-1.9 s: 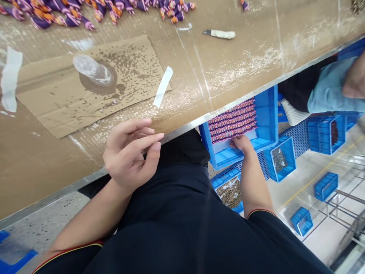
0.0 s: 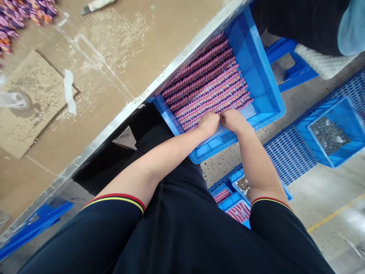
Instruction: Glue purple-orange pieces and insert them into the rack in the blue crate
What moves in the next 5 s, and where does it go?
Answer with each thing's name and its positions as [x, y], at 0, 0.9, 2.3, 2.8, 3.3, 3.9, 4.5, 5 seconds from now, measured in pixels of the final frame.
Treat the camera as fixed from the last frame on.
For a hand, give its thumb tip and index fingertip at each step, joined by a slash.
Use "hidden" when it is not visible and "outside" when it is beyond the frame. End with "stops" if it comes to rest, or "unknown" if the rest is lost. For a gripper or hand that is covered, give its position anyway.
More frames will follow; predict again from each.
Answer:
small purple-orange piece: [221, 118] [219, 118] [240, 114] [231, 117] [228, 114] stops
left hand: [214, 120]/[216, 122] [212, 122]/[214, 121] [166, 143]/[166, 145] [174, 142]/[176, 145] [218, 120]/[218, 119] [221, 119]/[222, 119] stops
right hand: [222, 120]/[218, 123] [223, 122]/[219, 121] [235, 113]/[235, 111] [231, 122]/[227, 119] [229, 119]/[224, 118] stops

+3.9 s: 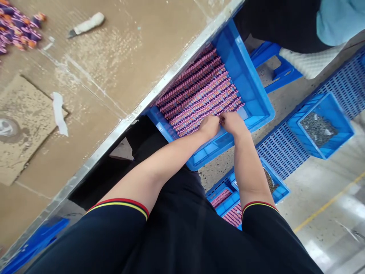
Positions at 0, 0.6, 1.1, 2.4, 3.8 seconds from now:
small purple-orange piece: [221, 119] [220, 119] [222, 119] [216, 123] [234, 118]
left hand: [215, 123]/[217, 124] [215, 125]/[216, 125] [216, 123]/[219, 125] [206, 126]/[207, 128] [171, 152]/[171, 151]
right hand: [222, 122]/[217, 123] [223, 122]/[218, 123] [223, 123]/[219, 122] [219, 130]/[217, 126] [233, 115]/[233, 109]

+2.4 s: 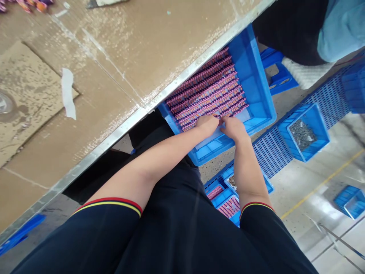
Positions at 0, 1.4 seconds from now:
small purple-orange piece: [221, 121] [238, 118]
left hand: [212, 123]/[212, 125] [182, 146]/[180, 145]
right hand: [222, 128]/[220, 124] [237, 115]/[237, 109]

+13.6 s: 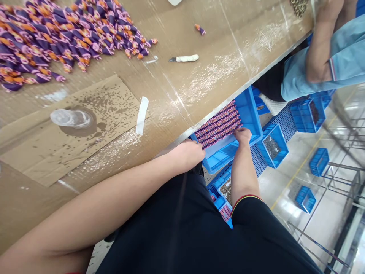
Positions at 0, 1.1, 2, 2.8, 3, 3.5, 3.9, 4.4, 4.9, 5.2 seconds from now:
small purple-orange piece: [238, 130] [241, 130] [242, 127] [233, 133] [232, 133] [232, 133] [233, 132] [230, 134] stops
right hand: [235, 132]/[234, 131] [239, 131]/[238, 130] [242, 128]/[241, 128] [229, 134]/[228, 136] [228, 135]/[226, 136] [228, 135]/[227, 134] [231, 136]/[228, 134] [227, 138]/[227, 135] stops

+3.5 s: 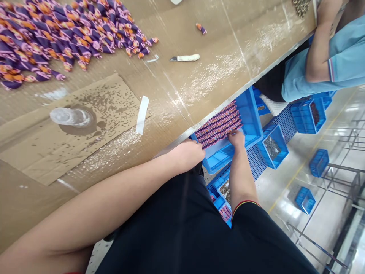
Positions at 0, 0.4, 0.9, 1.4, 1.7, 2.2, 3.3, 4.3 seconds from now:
small purple-orange piece: [232, 133] [234, 132] [231, 134] [230, 134] [231, 135] [227, 138] [225, 136] [225, 135]
left hand: [196, 155]/[194, 158] [196, 156]/[194, 158] [195, 155]/[193, 158] [195, 155]/[194, 159] [196, 155]/[194, 158] [196, 155]/[194, 157] [222, 140]/[219, 139] [223, 138]/[221, 138]
right hand: [228, 135]/[228, 134] [231, 137]/[229, 134] [228, 138]/[227, 136] [227, 138]/[227, 135] [228, 138]/[226, 135] [225, 142]/[223, 143] [224, 139]/[219, 136] [224, 138]/[220, 137]

